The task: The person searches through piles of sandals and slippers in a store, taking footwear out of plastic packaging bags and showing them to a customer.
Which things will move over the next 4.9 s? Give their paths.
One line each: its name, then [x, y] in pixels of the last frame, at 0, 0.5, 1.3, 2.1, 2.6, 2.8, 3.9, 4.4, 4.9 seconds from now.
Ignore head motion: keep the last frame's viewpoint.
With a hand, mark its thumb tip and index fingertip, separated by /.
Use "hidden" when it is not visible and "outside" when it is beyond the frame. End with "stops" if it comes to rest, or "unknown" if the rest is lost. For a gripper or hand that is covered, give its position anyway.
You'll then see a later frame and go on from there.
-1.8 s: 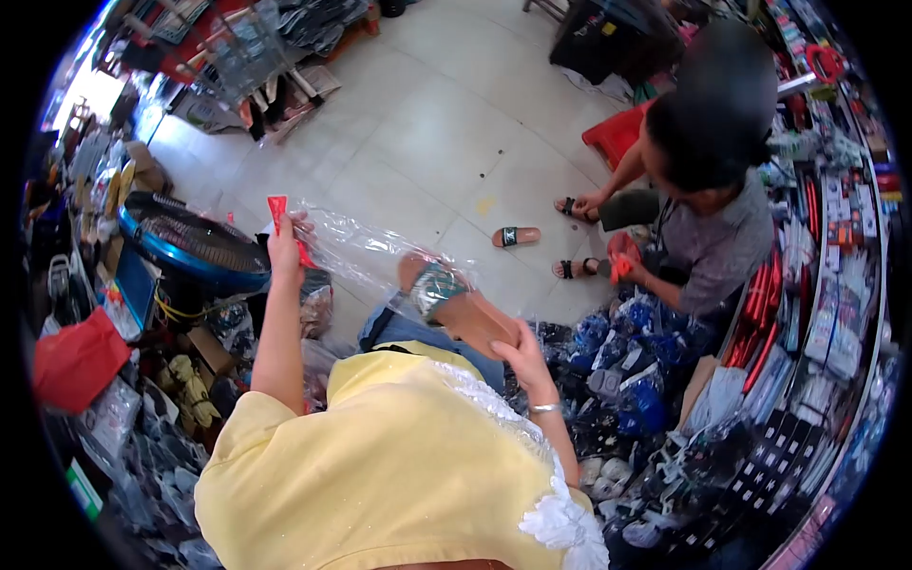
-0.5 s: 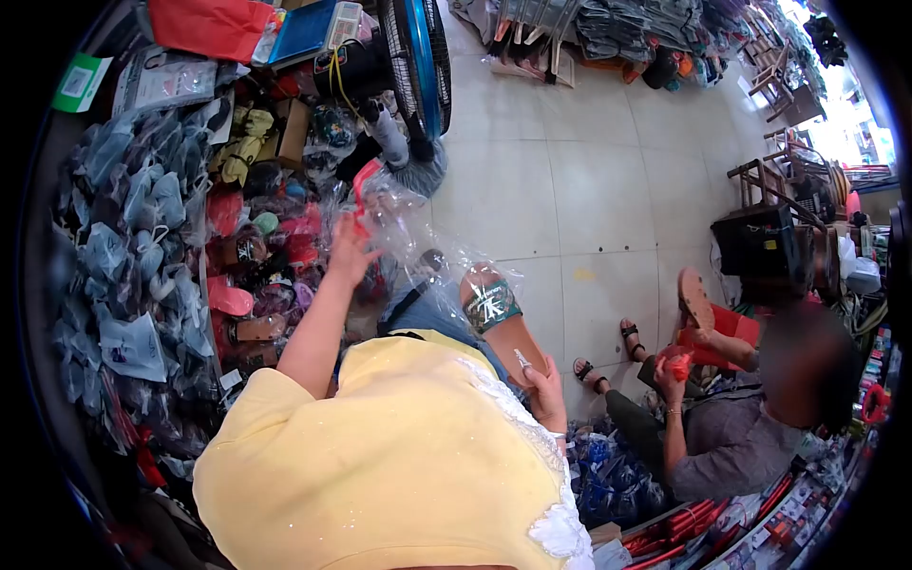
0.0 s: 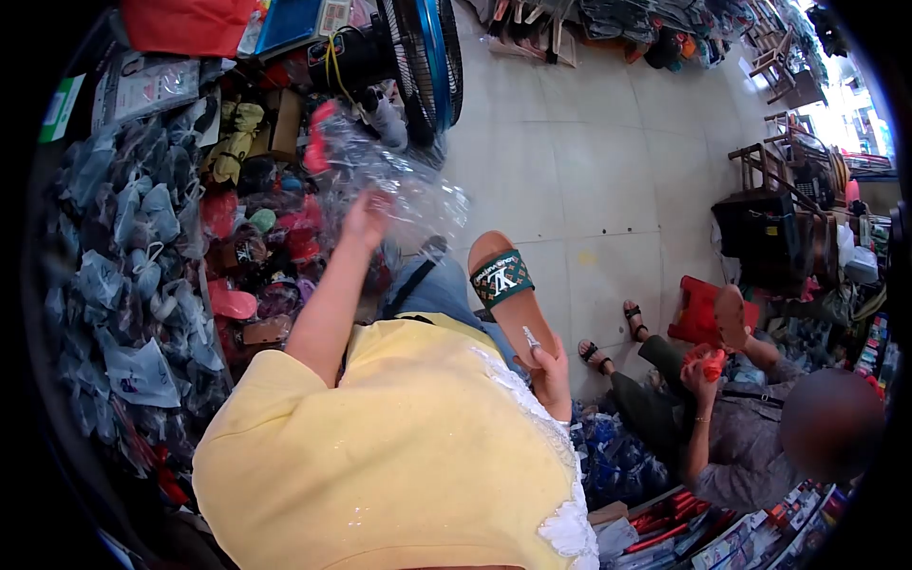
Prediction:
brown slide sandal with green patterned strap: [510, 296] [511, 268] [508, 274] [461, 284] [486, 274] [498, 275] [491, 270] [513, 273] [501, 263]
clear plastic bag with red header: [385, 178] [430, 215] [525, 189] [407, 185] [454, 178] [478, 177] [493, 167] [538, 174] [533, 171]
left hand: [366, 193]/[374, 192] [414, 224]/[418, 204] [493, 219]/[496, 223] [420, 265]/[413, 249] [452, 245]/[443, 231] [466, 240]/[459, 229] [471, 229]/[466, 222] [501, 231]/[503, 224] [478, 208]/[497, 223]
right hand: [537, 349]/[539, 329] [541, 327]/[531, 303] [531, 317]/[537, 307] [510, 299]/[524, 281] [517, 301]/[531, 286] [527, 303]/[540, 289] [525, 314]/[535, 296] [525, 316]/[525, 295] [481, 274]/[463, 235]

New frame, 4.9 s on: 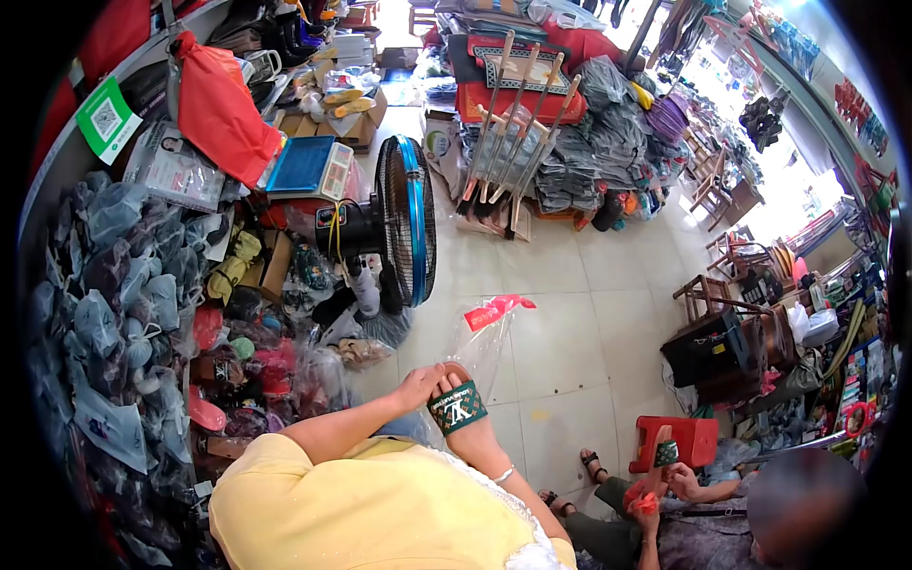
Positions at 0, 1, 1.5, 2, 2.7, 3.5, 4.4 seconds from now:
brown slide sandal with green patterned strap: [460, 408] [469, 420] [481, 422] [471, 420] [472, 377] [485, 378] [533, 390]
brown slide sandal with green patterned strap: [661, 456] [661, 456] [661, 456] [661, 456] [562, 412] [490, 426] [503, 432]
clear plastic bag with red header: [484, 342] [498, 346] [494, 345] [476, 328] [466, 297] [507, 294] [477, 305]
left hand: [445, 368]/[458, 380] [463, 387]/[457, 394] [463, 388]/[462, 392] [451, 367]/[454, 373] [449, 331]/[454, 336] [483, 321]/[480, 329] [468, 322]/[473, 313]
right hand: [445, 415]/[433, 386] [463, 431]/[465, 431] [488, 422]/[489, 412] [519, 460]/[533, 449] [552, 440]/[545, 438] [493, 452]/[515, 449] [512, 452]/[511, 427]

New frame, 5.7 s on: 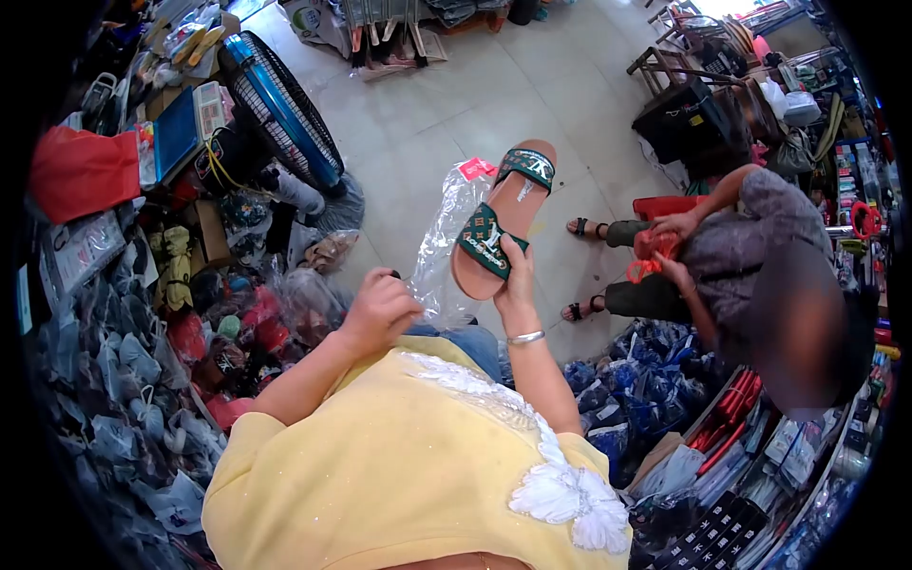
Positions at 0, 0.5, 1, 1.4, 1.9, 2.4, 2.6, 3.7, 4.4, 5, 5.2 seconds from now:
brown slide sandal with green patterned strap: [522, 190] [535, 191] [522, 184] [449, 223] [458, 290] [357, 414] [346, 444] [451, 461] [442, 451] [434, 461] [438, 467]
brown slide sandal with green patterned strap: [489, 242] [505, 252] [486, 251] [446, 289] [481, 345] [412, 433] [392, 451] [491, 444] [485, 434] [479, 444] [484, 450]
clear plastic bag with red header: [450, 242] [440, 247] [424, 239] [391, 296] [361, 370] [286, 396] [286, 415] [424, 484] [398, 481] [409, 492] [419, 488]
left hand: [413, 316]/[413, 311] [351, 295]/[349, 282] [377, 316]/[370, 296] [381, 358]/[382, 350] [332, 418]/[335, 417] [296, 420]/[289, 417] [299, 433]/[294, 429] [426, 466]/[425, 467] [446, 473]/[441, 477] [456, 463]/[455, 468] [455, 468]/[453, 468]
right hand: [509, 238]/[508, 229] [524, 249]/[510, 238] [501, 253]/[493, 231] [467, 280]/[446, 269] [491, 342]/[488, 311] [411, 433]/[388, 393] [384, 448]/[363, 415] [488, 447]/[451, 439] [474, 436]/[448, 420] [464, 441]/[451, 429] [469, 449]/[449, 435]

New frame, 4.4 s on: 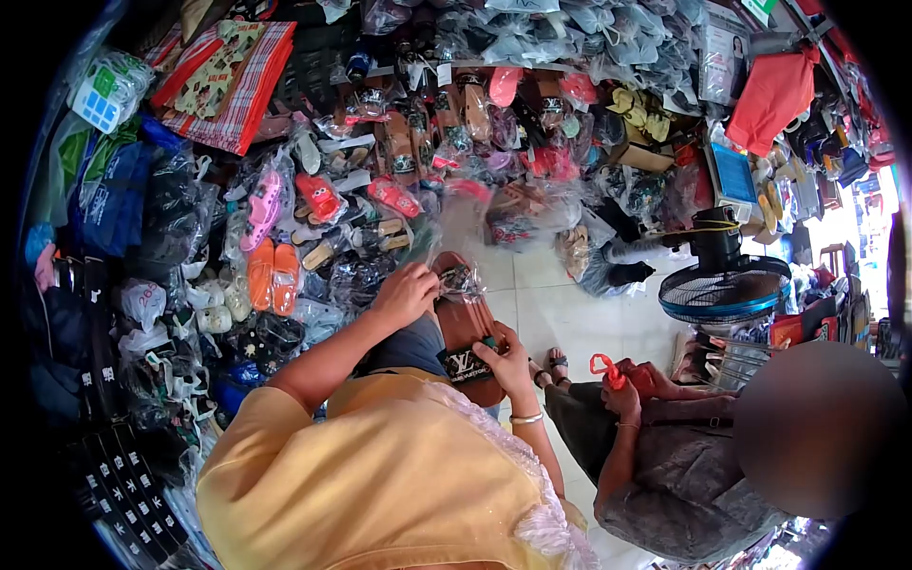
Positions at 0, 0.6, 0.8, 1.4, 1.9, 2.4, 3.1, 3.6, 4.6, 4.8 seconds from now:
brown slide sandal with green patterned strap: [460, 299] [455, 285] [449, 287] [417, 310] [423, 281] [414, 286] [421, 280] [422, 276] [396, 290] [409, 272]
brown slide sandal with green patterned strap: [472, 359] [466, 349] [461, 353] [447, 351] [451, 321] [449, 320] [450, 311] [446, 302] [441, 280] [440, 264]
clear plastic bag with red header: [459, 235] [442, 239] [441, 254] [396, 292] [406, 271] [401, 277] [416, 276] [416, 274] [408, 287] [422, 273]
left hand: [439, 293]/[436, 284] [459, 315]/[451, 310] [454, 311]/[450, 307] [441, 325]/[439, 323] [438, 302]/[437, 298] [442, 310]/[441, 306] [440, 298]/[438, 295] [454, 313]/[454, 309] [429, 275]/[430, 279] [425, 268]/[425, 271]
right hand: [476, 347]/[493, 324] [482, 337]/[481, 323] [472, 339]/[481, 319] [455, 375]/[467, 343] [464, 356]/[468, 323] [461, 338]/[465, 315] [463, 330]/[464, 315] [464, 325]/[466, 312] [434, 325]/[448, 295] [444, 306]/[450, 289]

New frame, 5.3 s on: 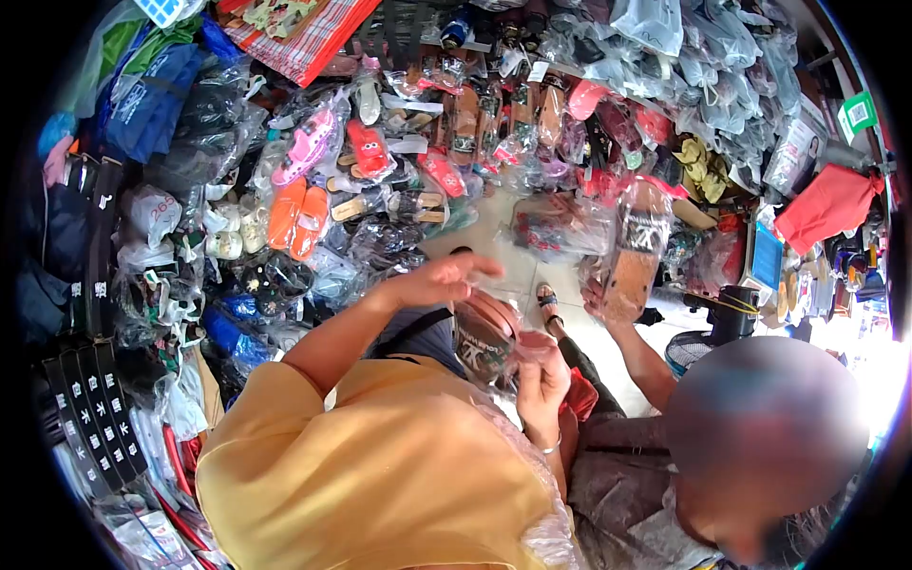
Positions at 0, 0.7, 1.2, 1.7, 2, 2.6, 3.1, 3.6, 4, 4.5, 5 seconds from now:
brown slide sandal with green patterned strap: [480, 349] [475, 353] [535, 305] [384, 307] [458, 288] [513, 271] [480, 289] [481, 283] [478, 267] [472, 268] [427, 248]
brown slide sandal with green patterned strap: [489, 322] [500, 346] [513, 321] [449, 253] [449, 253] [449, 253] [449, 253] [450, 250] [457, 256] [446, 264] [389, 242]
clear plastic bag with red header: [487, 339] [508, 361] [534, 311] [391, 308] [432, 283] [399, 249] [425, 256] [425, 279] [411, 271] [404, 275] [350, 242]
left hand: [467, 291]/[495, 261] [486, 341]/[472, 334] [501, 385]/[494, 375] [520, 393]/[511, 393] [503, 346]/[493, 346] [385, 247]/[384, 245] [429, 252]/[423, 250] [447, 244]/[435, 240] [451, 249]/[449, 243] [441, 250]/[438, 250] [403, 246]/[389, 225]
right hand: [520, 354]/[520, 358] [569, 377]/[560, 374] [573, 305]/[555, 288] [437, 308]/[427, 308] [464, 291]/[456, 291] [502, 277]/[502, 280] [473, 290]/[477, 295] [475, 291]/[477, 290] [470, 280]/[477, 275] [482, 289]/[482, 286] [441, 272]/[442, 270]

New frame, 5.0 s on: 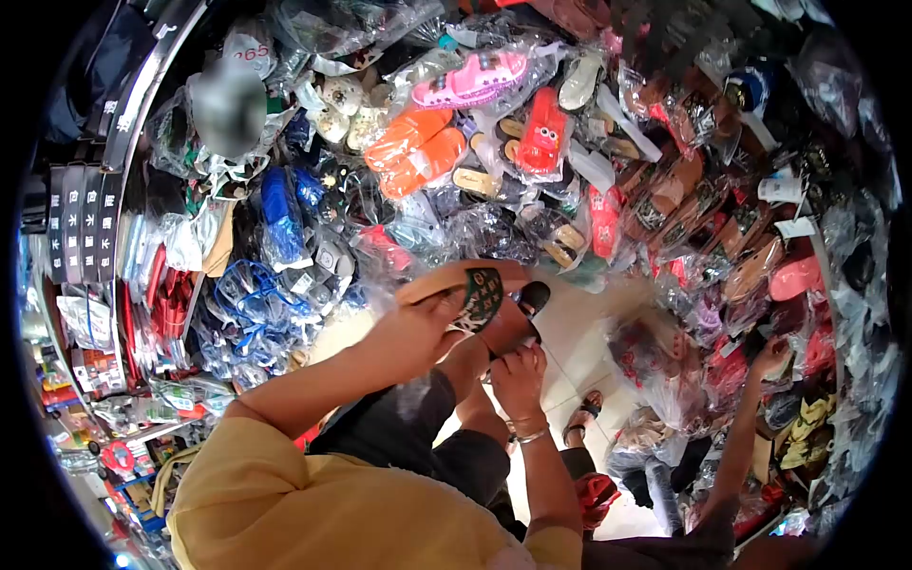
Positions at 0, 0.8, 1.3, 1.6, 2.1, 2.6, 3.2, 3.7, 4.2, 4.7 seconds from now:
brown slide sandal with green patterned strap: [506, 328] [534, 263] [529, 231] [482, 289] [475, 296] [472, 310] [472, 311] [491, 310] [506, 332] [515, 334]
brown slide sandal with green patterned strap: [465, 289] [489, 225] [475, 218] [445, 263] [451, 283] [442, 295] [435, 284] [474, 247] [500, 254] [507, 254]
clear plastic bag with red header: [392, 278] [450, 205] [447, 207] hidden hidden hidden hidden hidden hidden hidden
bagged red slippers with cartoon eyes: [542, 134] [542, 134] [542, 134] [541, 136] [580, 120] hidden hidden hidden hidden hidden
bagged pair of black sandals with tan insoles: [520, 144] [520, 144] [520, 144] [520, 144] [520, 144] [520, 144] [543, 170] [714, 357] [713, 418] [717, 417]
left hand: [459, 340]/[464, 295] [475, 136]/[478, 166] [495, 207]/[459, 206] [453, 240]/[435, 245] [447, 256]/[437, 262] [443, 268]/[439, 274] [446, 264]/[442, 266] [488, 251]/[485, 240] [511, 269]/[506, 250] [521, 269]/[517, 252]
right hand: [496, 368]/[498, 368] [509, 286]/[511, 283] [487, 232]/[491, 229] [552, 163]/[551, 168] [632, 100]/[622, 103] [567, 172]/[563, 175] [556, 189]/[549, 189] [693, 386]/[694, 375] [685, 441]/[688, 433] [684, 445]/[687, 438]

